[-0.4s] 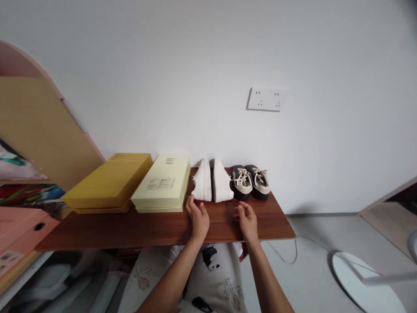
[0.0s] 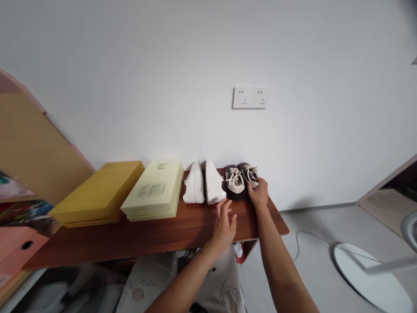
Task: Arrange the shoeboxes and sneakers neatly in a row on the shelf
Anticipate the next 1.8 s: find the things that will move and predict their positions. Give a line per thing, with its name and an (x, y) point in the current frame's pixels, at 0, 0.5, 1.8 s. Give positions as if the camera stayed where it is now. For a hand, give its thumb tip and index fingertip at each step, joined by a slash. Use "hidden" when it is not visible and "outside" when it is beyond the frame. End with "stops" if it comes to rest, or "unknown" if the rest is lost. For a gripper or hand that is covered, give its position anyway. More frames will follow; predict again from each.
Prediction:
black sneaker with cream laces: (250, 177) (255, 177) (241, 180)
left hand: (233, 214)/(231, 199) (238, 182)/(237, 186) (80, 239)/(83, 238)
right hand: (252, 181)/(258, 179) (269, 184)/(269, 182) (228, 222)/(234, 217)

